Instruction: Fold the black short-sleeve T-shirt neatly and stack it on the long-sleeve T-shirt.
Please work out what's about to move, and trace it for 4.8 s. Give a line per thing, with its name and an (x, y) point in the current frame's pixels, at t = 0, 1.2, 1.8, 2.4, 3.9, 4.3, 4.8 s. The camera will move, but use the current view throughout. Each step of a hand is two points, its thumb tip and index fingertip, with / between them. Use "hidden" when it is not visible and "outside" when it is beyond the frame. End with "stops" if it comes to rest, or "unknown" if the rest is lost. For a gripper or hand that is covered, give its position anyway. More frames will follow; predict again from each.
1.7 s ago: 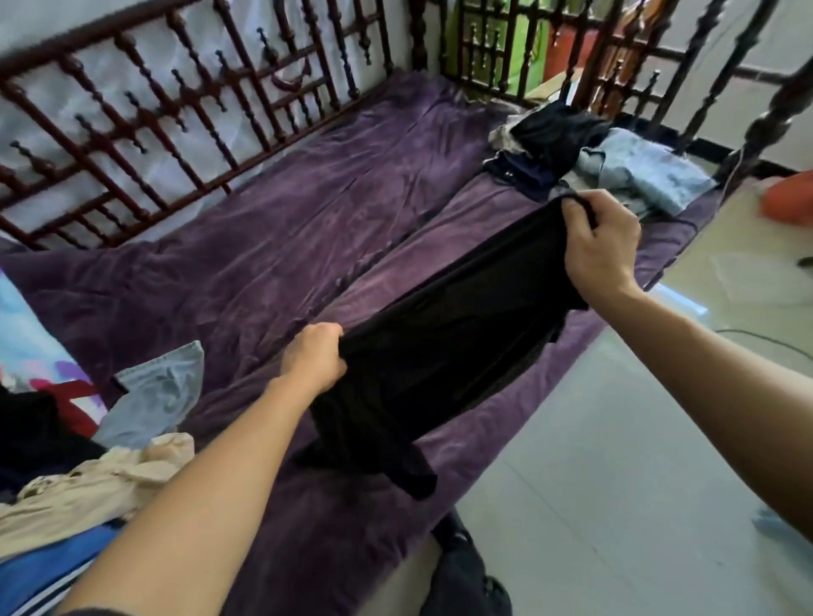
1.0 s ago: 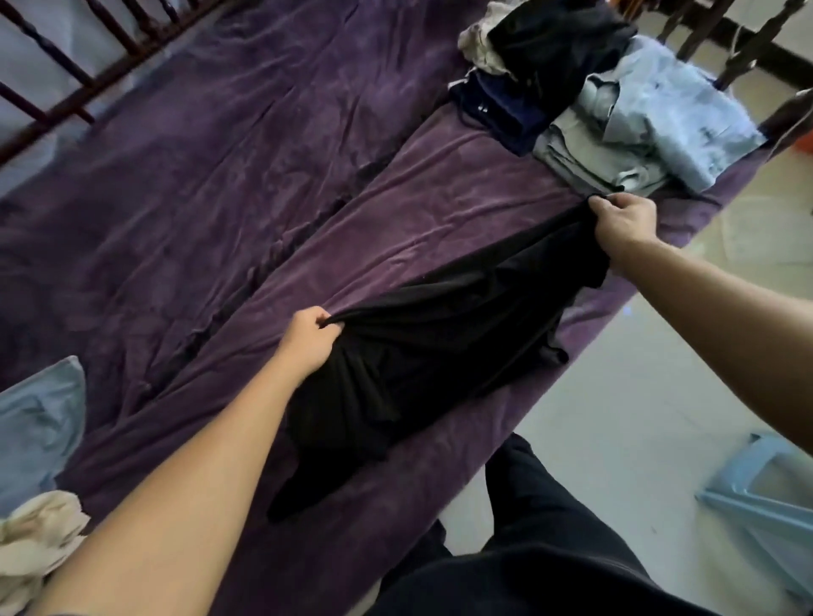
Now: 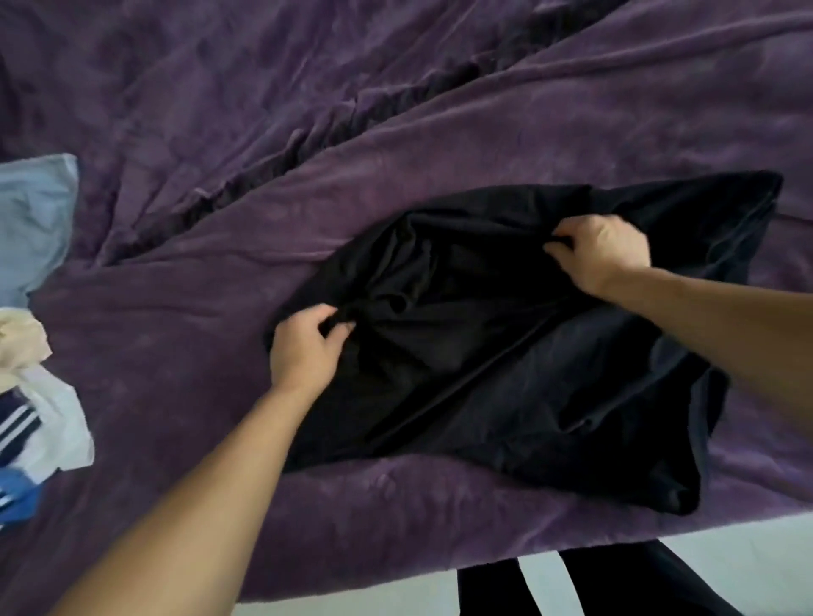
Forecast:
black short-sleeve T-shirt: (514, 343) (385, 334) (414, 342) (433, 382) (526, 433) (513, 401) (536, 321)
left hand: (347, 322)/(340, 314) (179, 274)/(188, 270) (309, 558)/(320, 504) (330, 512)/(333, 470) (467, 489)/(453, 483) (460, 298)/(458, 269) (422, 164)/(417, 158)
right hand: (548, 243)/(551, 232) (306, 467)/(308, 444) (482, 485)/(515, 459) (639, 483)/(641, 467) (794, 471)/(792, 439) (634, 296)/(646, 261) (803, 53)/(799, 50)

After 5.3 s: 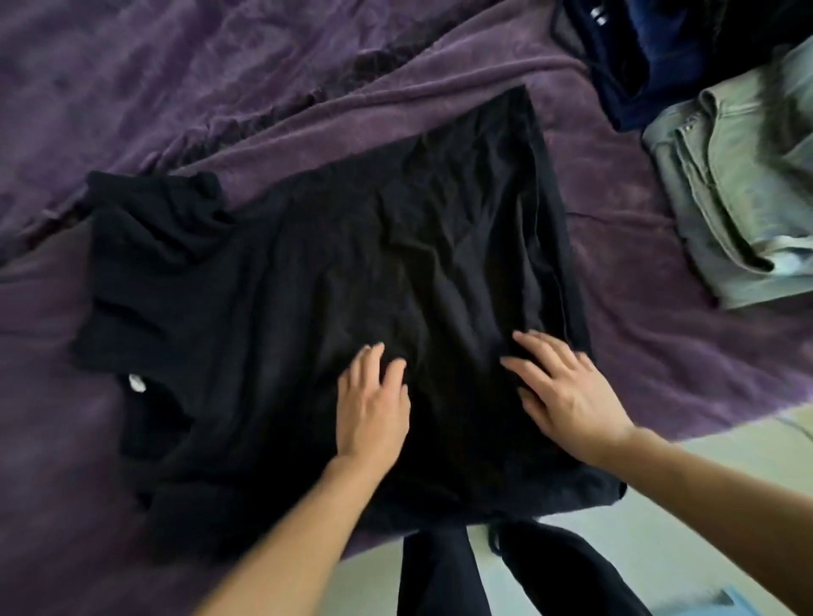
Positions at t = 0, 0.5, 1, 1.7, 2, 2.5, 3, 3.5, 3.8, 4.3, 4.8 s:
black short-sleeve T-shirt: (368, 324) (376, 351) (355, 355) (302, 285) (330, 251) (337, 247) (268, 277) (221, 264) (269, 252) (301, 268) (311, 214)
left hand: (400, 397)/(397, 370) (340, 533)/(330, 508) (182, 539)/(179, 514) (10, 253)/(16, 246) (78, 197)/(40, 180) (139, 220)/(108, 188) (143, 334)/(115, 318) (116, 329)/(111, 323) (87, 325)/(82, 322) (100, 333)/(86, 333) (289, 222)/(245, 238)
right hand: (527, 394)/(512, 361) (541, 503)/(517, 472) (528, 466)/(532, 453) (495, 170)/(520, 179) (442, 99)/(464, 85) (409, 191)/(422, 156) (157, 199)/(194, 153) (131, 154)/(149, 137) (246, 330)/(234, 316) (174, 337)/(185, 291) (440, 242)/(455, 218)

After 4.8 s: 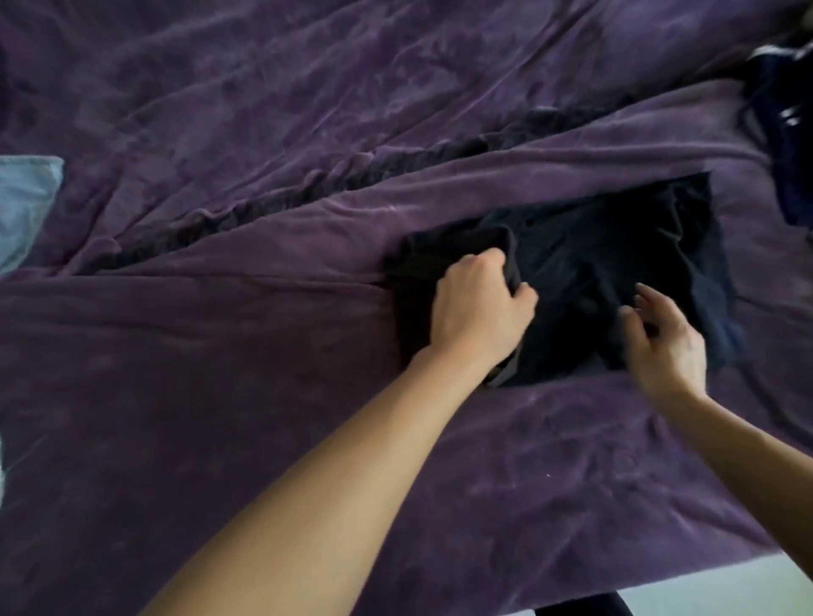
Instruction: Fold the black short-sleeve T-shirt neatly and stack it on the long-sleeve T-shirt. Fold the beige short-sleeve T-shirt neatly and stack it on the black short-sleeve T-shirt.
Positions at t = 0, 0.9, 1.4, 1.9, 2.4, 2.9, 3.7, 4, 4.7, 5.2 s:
black short-sleeve T-shirt: (572, 279) (582, 281) (491, 290) (481, 308) (475, 341) (712, 352) outside outside outside outside
left hand: (523, 278)/(497, 292) (555, 309)/(530, 273) (329, 318)/(319, 304) (466, 300)/(464, 260) (503, 275)/(542, 260) (653, 277)/(671, 267) outside outside outside outside
right hand: (623, 309)/(634, 286) (689, 268)/(696, 264) (455, 353)/(446, 318) (488, 350)/(506, 313) (522, 355)/(549, 366) outside outside outside outside outside

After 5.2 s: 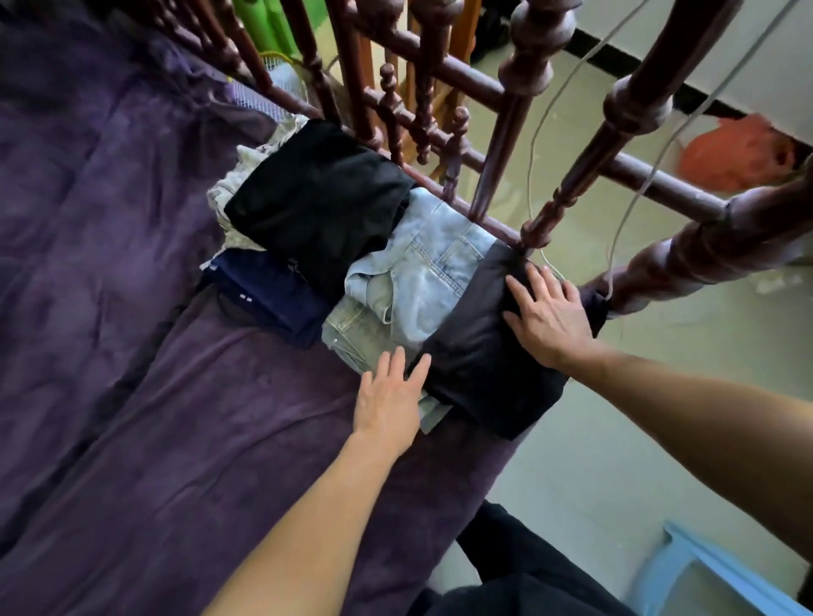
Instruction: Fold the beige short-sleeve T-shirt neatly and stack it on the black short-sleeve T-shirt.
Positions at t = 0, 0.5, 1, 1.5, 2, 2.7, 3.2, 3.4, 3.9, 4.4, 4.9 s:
black short-sleeve T-shirt: (502, 349) (503, 332) stops
beige T-shirt with dark trim: hidden outside outside outside outside outside outside outside outside outside (227, 541)
left hand: (407, 395)/(424, 345) outside outside outside outside outside outside outside outside outside outside
right hand: (507, 312)/(512, 276) (255, 615)/(275, 591) outside outside outside outside outside outside outside (153, 611)/(177, 614) (154, 455)/(154, 422)

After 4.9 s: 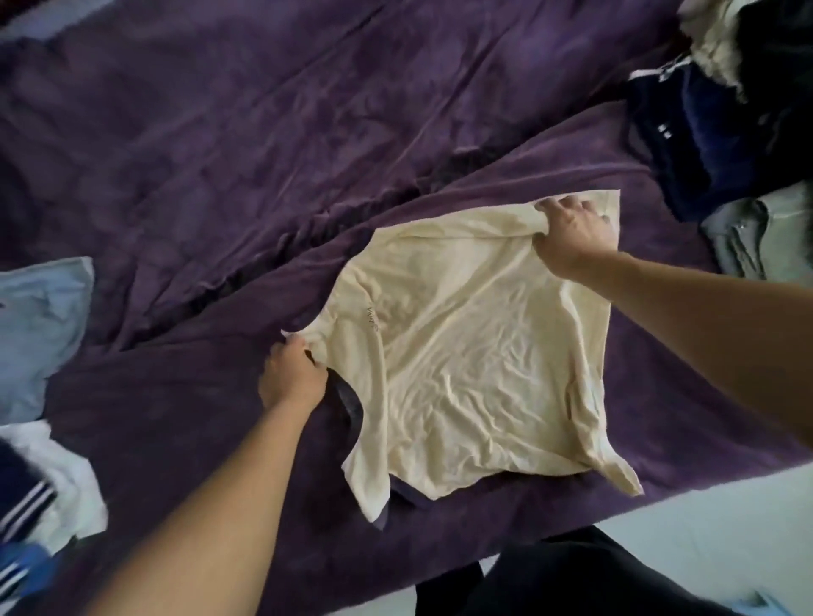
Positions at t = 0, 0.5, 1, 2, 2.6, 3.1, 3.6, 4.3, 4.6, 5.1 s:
beige T-shirt with dark trim: (470, 349) (466, 353) (452, 342) (447, 365) (462, 368) (467, 287) (454, 290) (427, 284) (429, 289) (448, 296)
left hand: (315, 360)/(305, 345) (275, 310)/(270, 305) (337, 432)/(299, 418) (413, 490)/(418, 477) (372, 462)/(377, 461) (342, 246)/(343, 242) (375, 391)/(352, 358) (236, 298)/(234, 315) (275, 330)/(265, 330) (368, 292)/(360, 287)
right hand: (538, 233)/(541, 204) (440, 263)/(441, 219) (500, 388)/(491, 356) (630, 478)/(614, 457) (686, 438)/(684, 435) (619, 212)/(629, 201) (500, 298)/(500, 267) (417, 317)/(413, 290) (359, 299)/(347, 267) (477, 278)/(484, 244)

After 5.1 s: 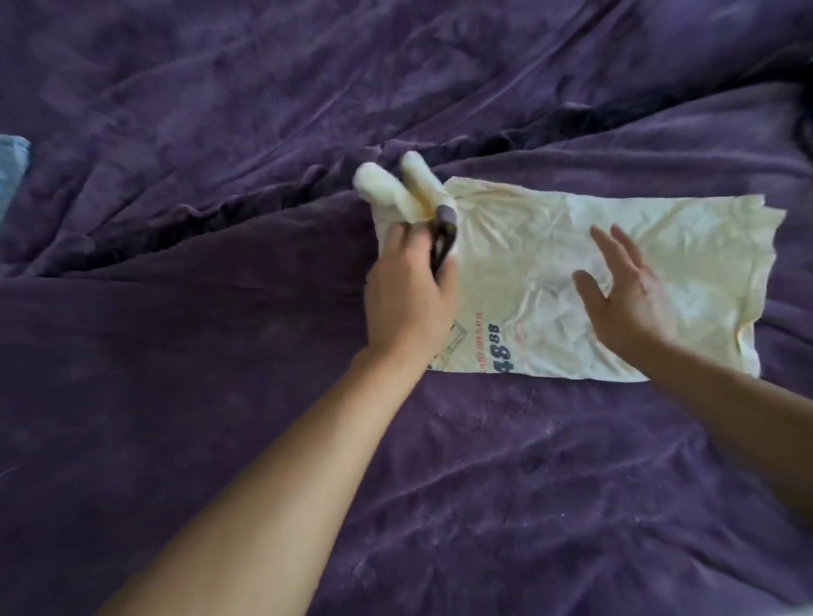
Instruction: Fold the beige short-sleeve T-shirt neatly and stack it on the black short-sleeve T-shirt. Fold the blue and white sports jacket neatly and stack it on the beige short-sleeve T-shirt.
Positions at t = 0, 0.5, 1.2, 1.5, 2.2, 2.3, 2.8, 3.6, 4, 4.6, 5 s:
beige T-shirt with dark trim: (559, 282) (608, 282) (577, 255) (507, 267) (514, 283) (522, 291) (791, 420) hidden outside outside outside
left hand: (447, 251)/(434, 243) (537, 311)/(550, 261) (315, 316)/(308, 289) (380, 310)/(371, 283) (481, 247)/(477, 178) (485, 255)/(476, 220) (624, 378)/(608, 369) outside outside outside outside
right hand: (579, 271)/(597, 226) (741, 287)/(788, 270) (486, 249)/(490, 199) (475, 289)/(473, 242) (533, 238)/(548, 188) (543, 243)/(550, 218) (750, 400)/(748, 379) outside outside outside outside

